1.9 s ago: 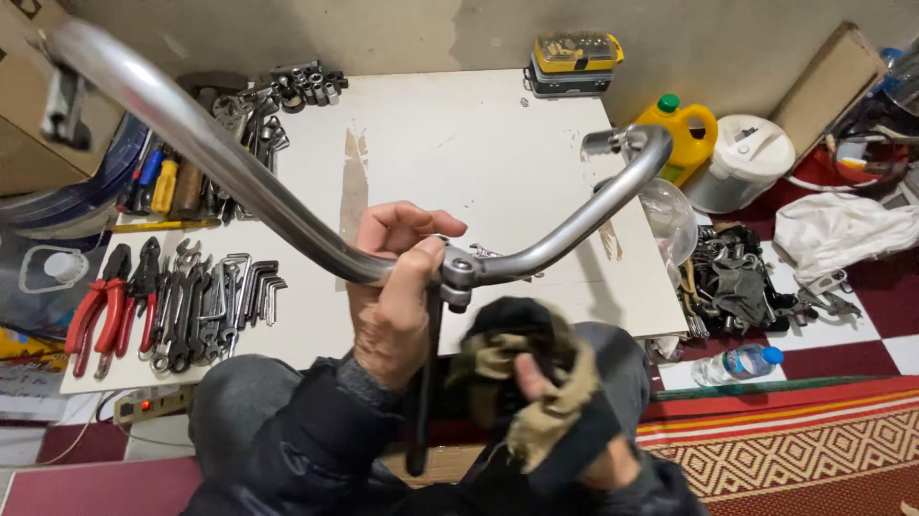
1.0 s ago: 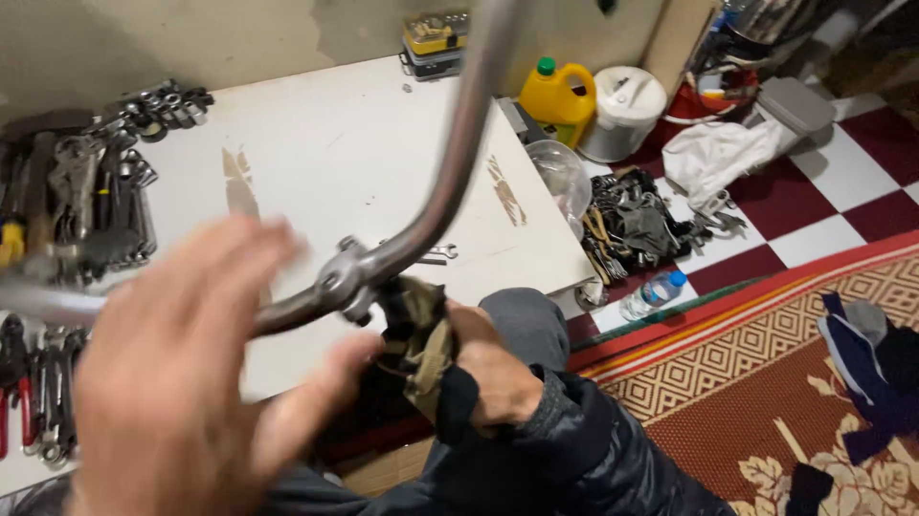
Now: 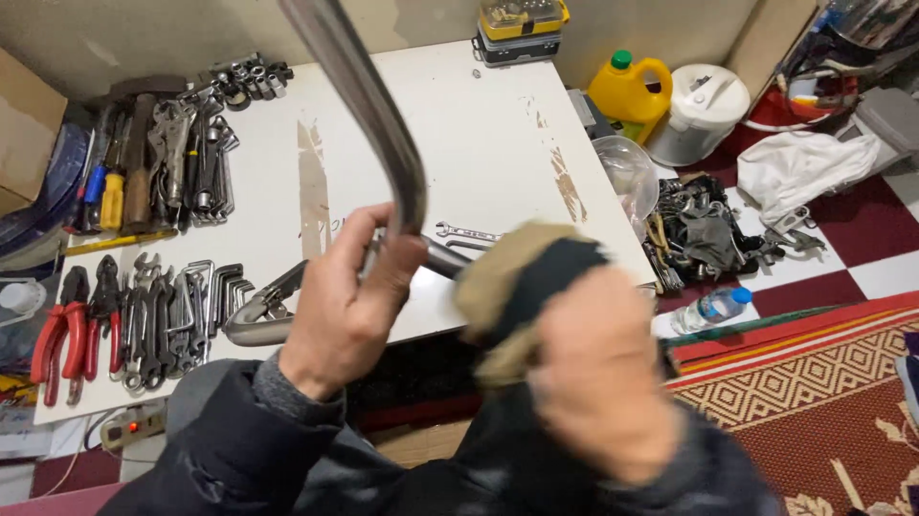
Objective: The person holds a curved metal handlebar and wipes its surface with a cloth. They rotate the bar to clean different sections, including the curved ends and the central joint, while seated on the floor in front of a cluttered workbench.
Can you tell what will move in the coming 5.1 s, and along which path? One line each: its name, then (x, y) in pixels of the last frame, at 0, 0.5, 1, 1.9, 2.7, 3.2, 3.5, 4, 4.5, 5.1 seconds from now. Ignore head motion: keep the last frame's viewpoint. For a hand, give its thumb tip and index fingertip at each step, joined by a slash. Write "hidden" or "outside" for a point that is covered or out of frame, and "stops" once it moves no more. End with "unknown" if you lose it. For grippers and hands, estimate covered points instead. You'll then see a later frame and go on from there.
curved metal handlebar with stem: (404, 229) (417, 255) (372, 234) (420, 251) (354, 252) (352, 288) (308, 271) (324, 289) (327, 269) (311, 283)
camouflage cloth: (520, 294) (481, 289) (417, 304) (448, 346) (496, 307) (457, 361) (508, 340) (531, 359) (479, 300) (442, 304)
left hand: (414, 243)/(417, 226) (427, 273)/(413, 230) (382, 243)/(387, 227) (406, 270)/(403, 217) (346, 262)/(377, 212) (361, 305)/(362, 234) (280, 285)/(347, 222) (334, 304)/(352, 236) (313, 279)/(358, 218) (311, 291)/(336, 236)
right hand: (494, 335)/(499, 296) (493, 302)/(485, 286) (478, 344)/(424, 248) (457, 292)/(449, 254) (503, 309)/(507, 266) (455, 297)/(445, 296) (514, 335)/(509, 277) (530, 327)/(511, 331) (478, 296)/(501, 271) (431, 307)/(452, 288)

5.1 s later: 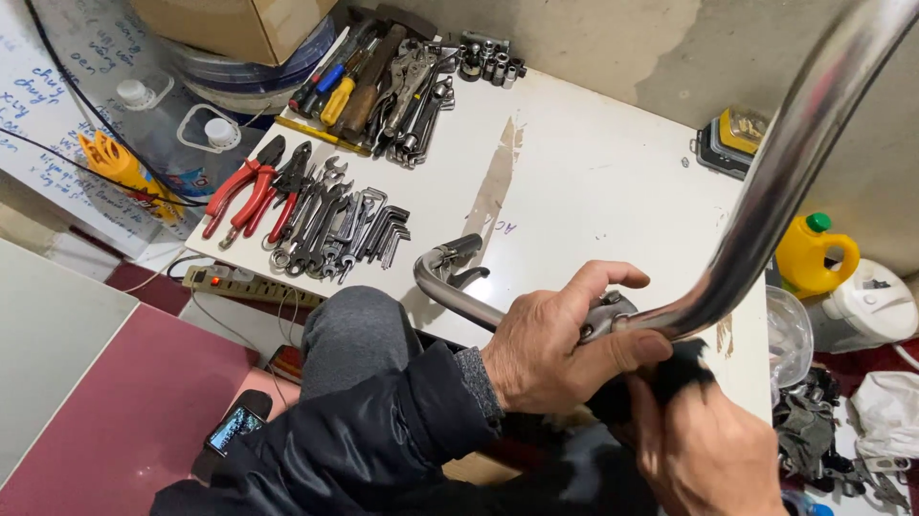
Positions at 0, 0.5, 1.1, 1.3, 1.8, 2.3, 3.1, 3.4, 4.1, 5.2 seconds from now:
curved metal handlebar with stem: (615, 318) (609, 312) (584, 313) (584, 306) (570, 272) (574, 252) (577, 264) (559, 249) (580, 213) (564, 187)
camouflage cloth: (649, 384) (647, 435) (656, 465) (642, 444) (587, 315) (601, 270) (590, 325) (663, 344) (656, 401) (664, 302)
left hand: (656, 342)/(640, 285) (644, 334)/(631, 287) (598, 333)/(592, 275) (589, 325)/(587, 272) (576, 297)/(579, 255) (586, 287)/(577, 254) (627, 295)/(579, 265) (610, 266)/(552, 266) (621, 228)/(564, 238) (609, 196)/(580, 203)
right hand: (639, 382)/(665, 375) (675, 406)/(663, 400) (676, 437)/(657, 454) (657, 407)/(666, 441) (585, 297)/(610, 326) (577, 296)/(597, 300) (594, 297)/(596, 306) (657, 348)/(677, 301) (669, 355)/(684, 387) (645, 320)/(683, 340)

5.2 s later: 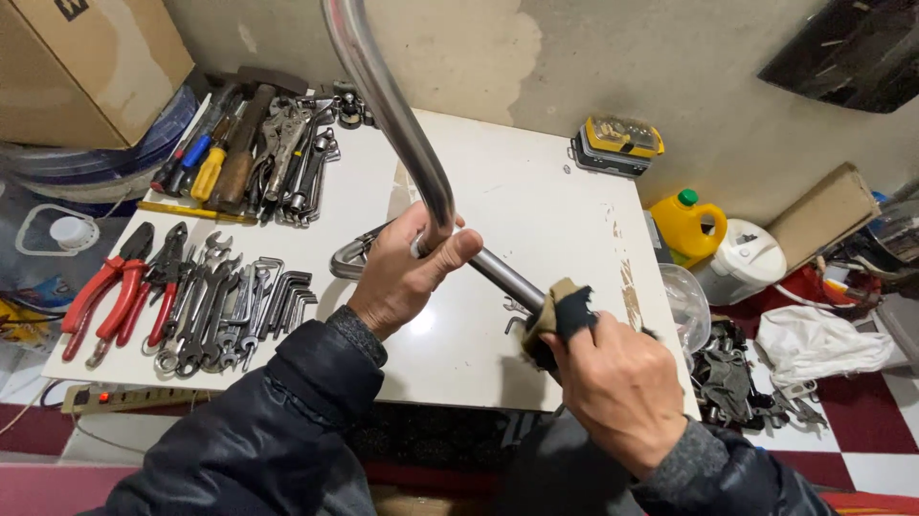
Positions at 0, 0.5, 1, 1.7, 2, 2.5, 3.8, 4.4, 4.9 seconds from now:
curved metal handlebar with stem: (435, 234) (422, 230) (415, 233) (447, 247) (448, 250) (449, 250) (438, 245) (451, 255) (434, 254)
camouflage cloth: (557, 318) (544, 310) (707, 265) (671, 292) (531, 312) (476, 291) (575, 360) (471, 298) (525, 342)
left hand: (474, 237)/(458, 244) (468, 222)/(454, 224) (460, 226)/(448, 232) (488, 248)/(468, 244) (489, 253)/(469, 245) (490, 251)/(466, 247) (482, 244)/(462, 247) (492, 261)/(470, 256) (477, 258)/(457, 251)
right hand: (544, 340)/(583, 349) (577, 262)/(609, 294) (755, 188)/(746, 226) (723, 243)/(705, 204) (545, 344)/(560, 315) (490, 289)/(489, 261) (590, 392)/(583, 336) (485, 301)/(494, 264) (551, 371)/(530, 324)

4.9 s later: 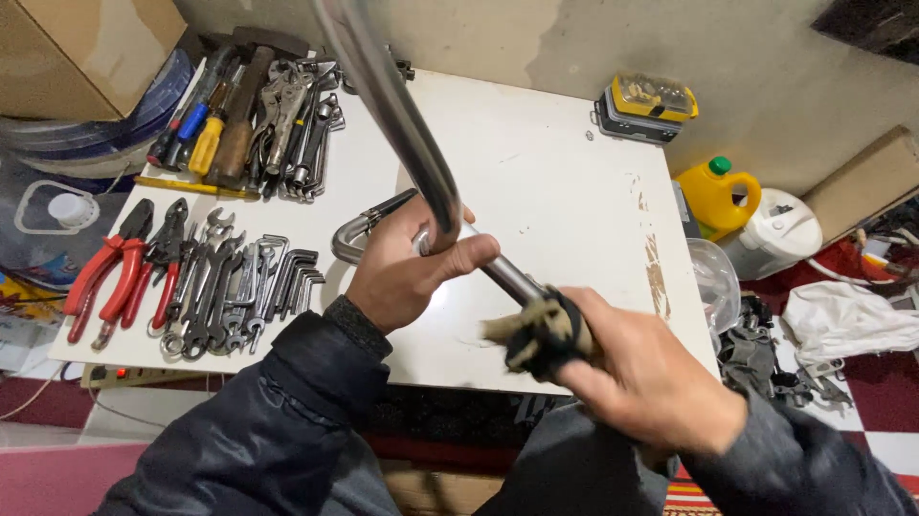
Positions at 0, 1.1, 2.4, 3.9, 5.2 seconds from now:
camouflage cloth: (543, 334) (468, 282) (576, 389) (564, 393) (555, 399)
left hand: (491, 243)/(468, 234) (489, 247)/(471, 231) (483, 246)/(443, 254) (488, 254)/(445, 257) (486, 265)/(459, 261)
right hand: (571, 366)/(550, 314) (473, 283)/(471, 280) (588, 425)/(579, 353) (577, 434)/(576, 359) (557, 397)/(528, 378)

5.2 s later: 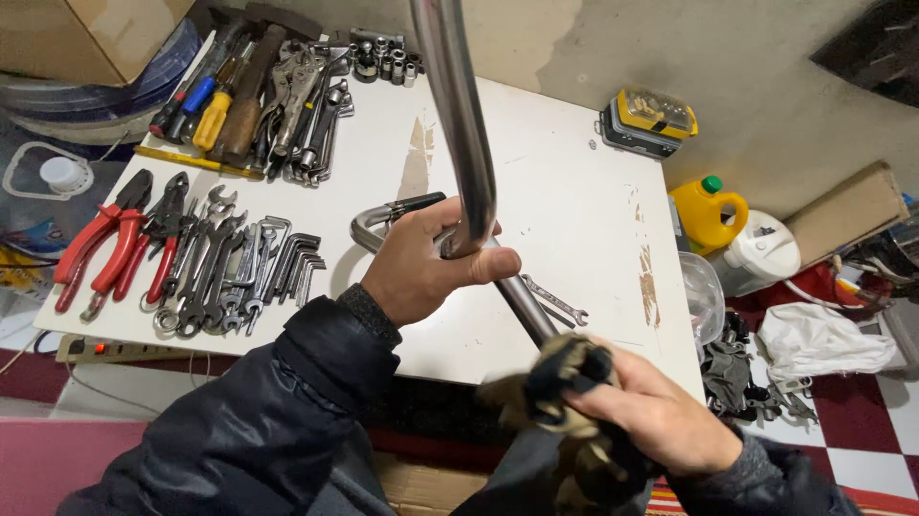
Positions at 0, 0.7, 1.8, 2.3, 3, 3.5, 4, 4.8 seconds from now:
curved metal handlebar with stem: (470, 239) (455, 231) (465, 228) (471, 237) (440, 225) (442, 216) (445, 221) (460, 230)
camouflage cloth: (567, 394) (524, 318) (567, 394) (509, 316) (515, 312) (627, 394) (589, 380) (578, 408)
left hand: (516, 258)/(485, 253) (508, 245)/(486, 225) (512, 243)/(478, 239) (515, 257)/(484, 248) (494, 234)/(476, 217) (494, 222)/(478, 215) (496, 227)/(477, 222) (509, 243)/(476, 238)
right hand: (570, 392)/(540, 373) (524, 327)/(512, 309) (577, 397)/(554, 375) (513, 338)/(532, 315) (526, 332)/(512, 295) (633, 392)/(609, 347) (605, 423)/(602, 351) (589, 435)/(579, 374)

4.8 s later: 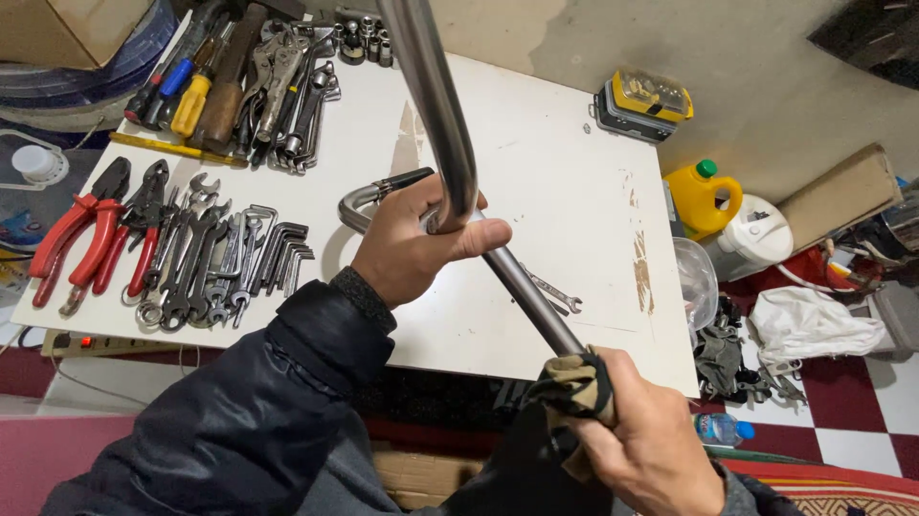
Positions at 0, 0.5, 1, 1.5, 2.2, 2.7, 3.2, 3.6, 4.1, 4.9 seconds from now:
curved metal handlebar with stem: (452, 215) (439, 216) (464, 213) (475, 212) (487, 218) (503, 222) (501, 222) (481, 217) (482, 221) (473, 219)
camouflage cloth: (574, 394) (582, 410) (530, 337) (514, 267) (486, 290) (471, 214) (481, 280) (511, 319) (476, 276) (496, 284)
left hand: (503, 228)/(470, 224) (488, 228)/(470, 219) (495, 234)/(480, 215) (484, 226)/(470, 207) (478, 222)/(476, 159) (500, 234)/(484, 170) (495, 229)/(491, 168) (475, 212)/(488, 167) (474, 211)/(488, 182) (467, 205)/(472, 215)
right hand: (586, 421)/(575, 360) (609, 392)/(586, 389) (555, 363)/(543, 275) (520, 216)/(509, 232) (491, 213)/(478, 220) (481, 177)/(474, 195) (486, 198)/(477, 199) (516, 294)/(501, 251) (478, 177)/(474, 199) (499, 253)/(509, 259)

